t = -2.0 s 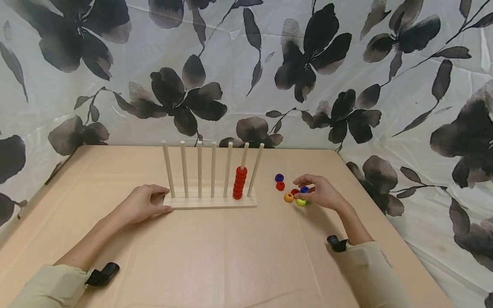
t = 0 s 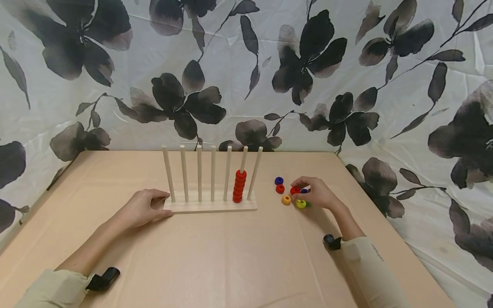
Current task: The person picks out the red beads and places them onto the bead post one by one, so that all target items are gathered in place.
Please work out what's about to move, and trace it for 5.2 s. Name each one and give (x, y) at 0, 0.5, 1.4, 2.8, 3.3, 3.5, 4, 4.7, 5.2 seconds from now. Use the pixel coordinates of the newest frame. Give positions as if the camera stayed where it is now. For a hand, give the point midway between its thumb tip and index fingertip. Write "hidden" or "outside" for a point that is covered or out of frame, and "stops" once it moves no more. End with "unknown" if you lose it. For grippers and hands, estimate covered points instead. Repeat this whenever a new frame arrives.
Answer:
red wooden bead: (295, 191) (295, 181) (287, 169) (271, 147) (261, 145) (258, 144) (250, 146) (242, 168) (242, 168)
right hand: (291, 193) (291, 182) (284, 170) (269, 148) (258, 146) (254, 146) (247, 148) (248, 151) (258, 153)

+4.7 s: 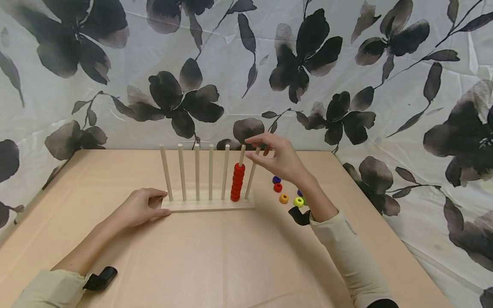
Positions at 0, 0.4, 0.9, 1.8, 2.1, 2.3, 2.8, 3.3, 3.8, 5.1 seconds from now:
right hand: (245, 150) (255, 151) (262, 160) (268, 175) (271, 179) (273, 181) (275, 183) (275, 186) (275, 187) (272, 190)

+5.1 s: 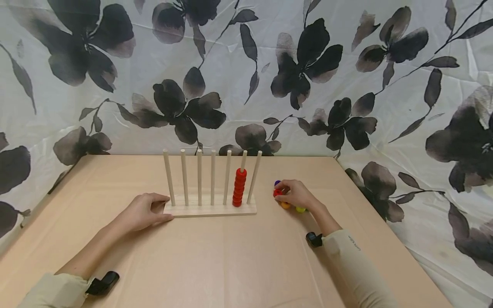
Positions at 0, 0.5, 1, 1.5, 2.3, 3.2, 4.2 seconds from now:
red wooden bead: (277, 193) (279, 185) (278, 175) (276, 168) (275, 156) (260, 148) (242, 165)
right hand: (274, 195) (276, 188) (276, 176) (274, 168) (273, 156) (257, 148) (243, 153)

